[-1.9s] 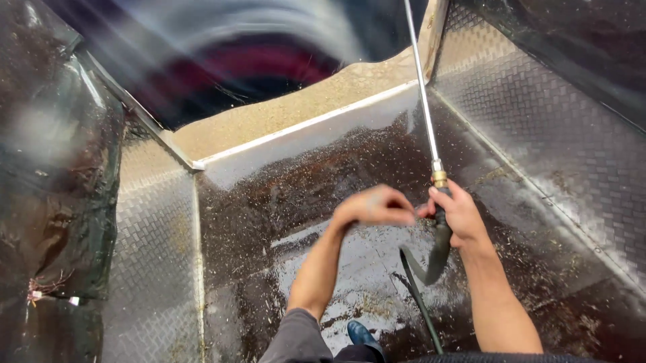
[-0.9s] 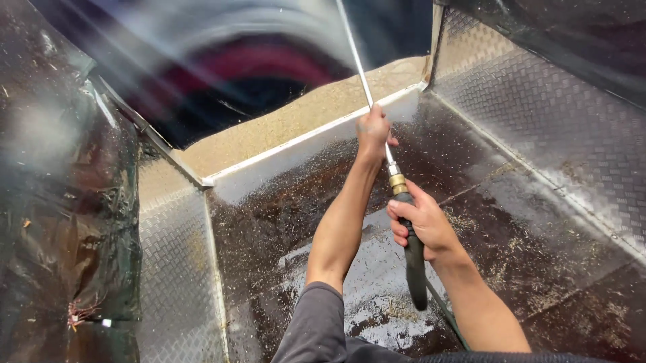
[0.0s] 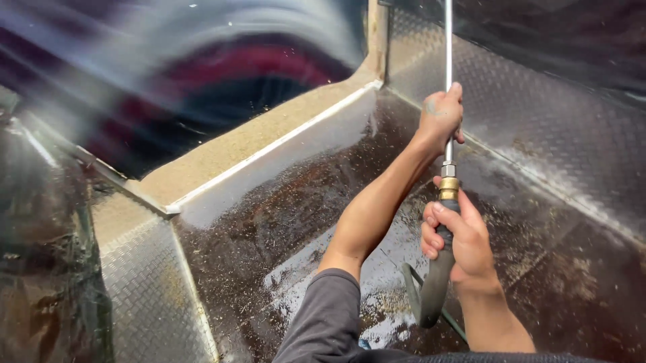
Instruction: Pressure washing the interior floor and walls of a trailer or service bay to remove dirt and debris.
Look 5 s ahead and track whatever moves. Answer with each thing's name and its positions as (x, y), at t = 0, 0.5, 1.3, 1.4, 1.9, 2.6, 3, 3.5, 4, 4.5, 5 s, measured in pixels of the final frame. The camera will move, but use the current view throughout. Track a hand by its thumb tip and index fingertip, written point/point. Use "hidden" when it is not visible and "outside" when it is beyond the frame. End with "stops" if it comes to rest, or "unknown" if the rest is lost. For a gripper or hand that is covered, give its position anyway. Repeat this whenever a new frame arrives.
pressure washer lance with brass coupling and green hose: (448, 187) (497, 213) (526, 262) (501, 249) (415, 186) (367, 217) (446, 217) (430, 222) (374, 206) (404, 208) (400, 233)
left hand: (457, 86)/(460, 107) (484, 130)/(485, 133) (532, 203)/(539, 183) (504, 182)/(511, 180) (400, 240)/(428, 258) (342, 287)/(337, 285) (379, 234)/(364, 235) (389, 284)/(379, 279) (330, 279)/(319, 273) (336, 272)/(329, 239) (327, 319)/(320, 299)
right hand: (434, 208)/(432, 181) (495, 238)/(476, 206) (533, 231)/(506, 231) (500, 218)/(482, 216) (408, 151)/(402, 150) (432, 124)/(433, 133) (615, 194)/(600, 185) (491, 122)/(500, 125) (455, 101)/(452, 103) (567, 62)/(565, 82) (509, 87)/(519, 95)

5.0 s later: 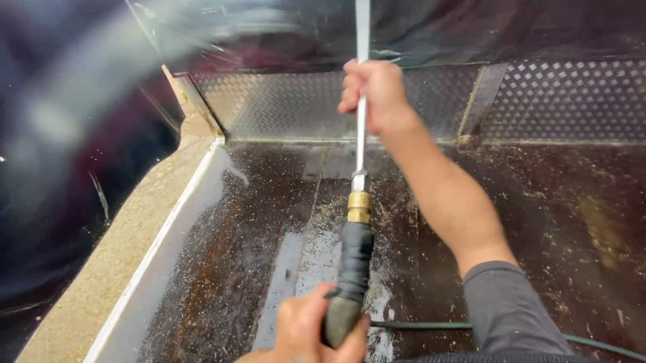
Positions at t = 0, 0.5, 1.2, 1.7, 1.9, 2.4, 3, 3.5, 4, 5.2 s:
pressure washer lance with brass coupling and green hose: (358, 207) (190, 172) (86, 209) (203, 183) (202, 172) (90, 232) (152, 226) (168, 183) (71, 205) (98, 139)
left hand: (366, 317)/(348, 307) (124, 290)/(128, 274) (88, 317)/(78, 295) (95, 305)/(90, 244) (87, 284)/(103, 244) (57, 362)/(76, 318) (84, 351)/(101, 317) (107, 289)/(94, 294) (77, 297)/(68, 311) (116, 254)/(87, 263)
right hand: (345, 70)/(355, 71) (279, 42)/(290, 57) (88, 105)/(84, 106) (344, 31)/(337, 44) (377, 27)/(366, 42) (147, 75)/(150, 79) (229, 89)/(233, 94) (212, 42)/(212, 44) (46, 109)/(39, 110) unknown

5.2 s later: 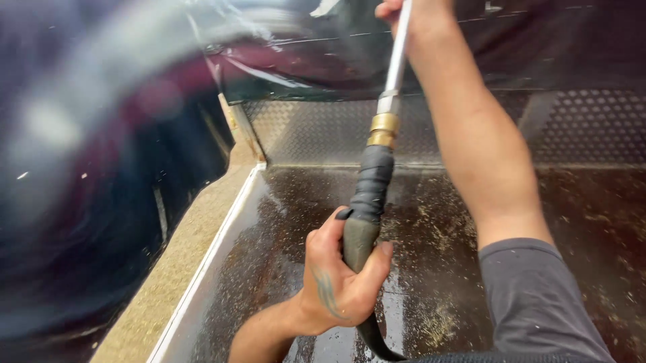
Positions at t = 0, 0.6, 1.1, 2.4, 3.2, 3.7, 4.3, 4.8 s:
pressure washer lance with brass coupling and green hose: (383, 129) (247, 188) (382, 134) (494, 226) outside outside outside outside
left hand: (387, 245)/(357, 255) (307, 283)/(292, 271) (369, 247)/(360, 235) (471, 300)/(466, 292) outside outside outside outside

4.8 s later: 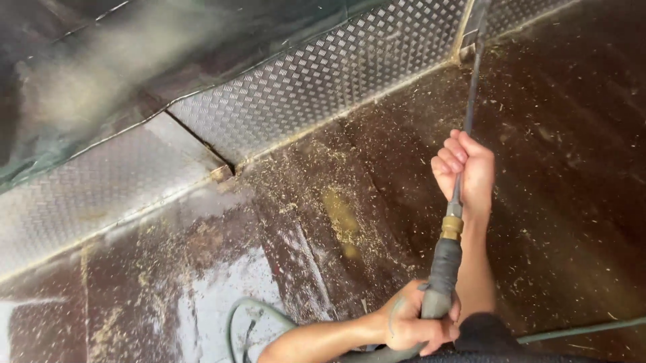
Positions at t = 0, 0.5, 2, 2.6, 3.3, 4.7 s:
pressure washer lance with brass coupling and green hose: (451, 227) (546, 277) outside outside outside outside
left hand: (446, 339)/(453, 321) outside outside outside unknown
right hand: (456, 136)/(456, 136) (412, 165)/(412, 172) (490, 188)/(493, 196) (499, 159)/(532, 152) outside outside

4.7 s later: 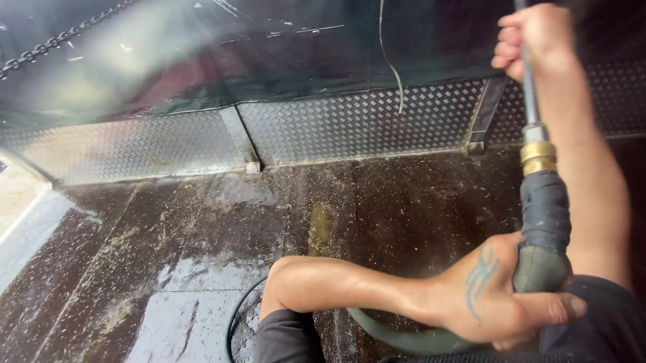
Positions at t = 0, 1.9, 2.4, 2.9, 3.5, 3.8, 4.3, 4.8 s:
pressure washer lance with brass coupling and green hose: (538, 157) outside (503, 76) (302, 109) (279, 114) (435, 89) outside outside
left hand: (579, 305)/(537, 305) outside (516, 225)/(489, 209) (330, 233)/(323, 215) (307, 240)/(293, 227) (453, 212)/(430, 201) outside outside
right hand: (501, 24)/(522, 28) (497, 45)/(506, 48) unknown

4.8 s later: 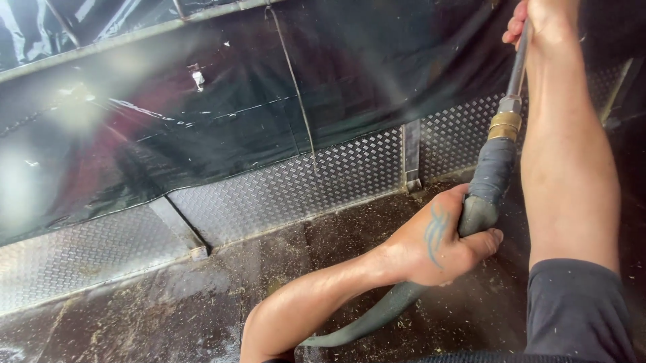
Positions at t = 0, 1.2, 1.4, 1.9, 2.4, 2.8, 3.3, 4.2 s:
pressure washer lance with brass coupling and green hose: (505, 126) (418, 162) (435, 173) (411, 152) (407, 157) (439, 160) (463, 157) (457, 171)
left hand: (498, 238)/(479, 226) (432, 307)/(421, 277) (458, 316)/(445, 280) (421, 269)/(407, 254) (423, 267)/(411, 254) (451, 276)/(444, 255) (482, 269)/(467, 257) (464, 269)/(443, 263)
right hand: outside (414, 33)/(419, 39) (400, 40)/(404, 48) (423, 27)/(423, 28) (405, 48)/(407, 49) (426, 40)/(428, 40) (461, 54)/(464, 54) (476, 72)/(474, 71)

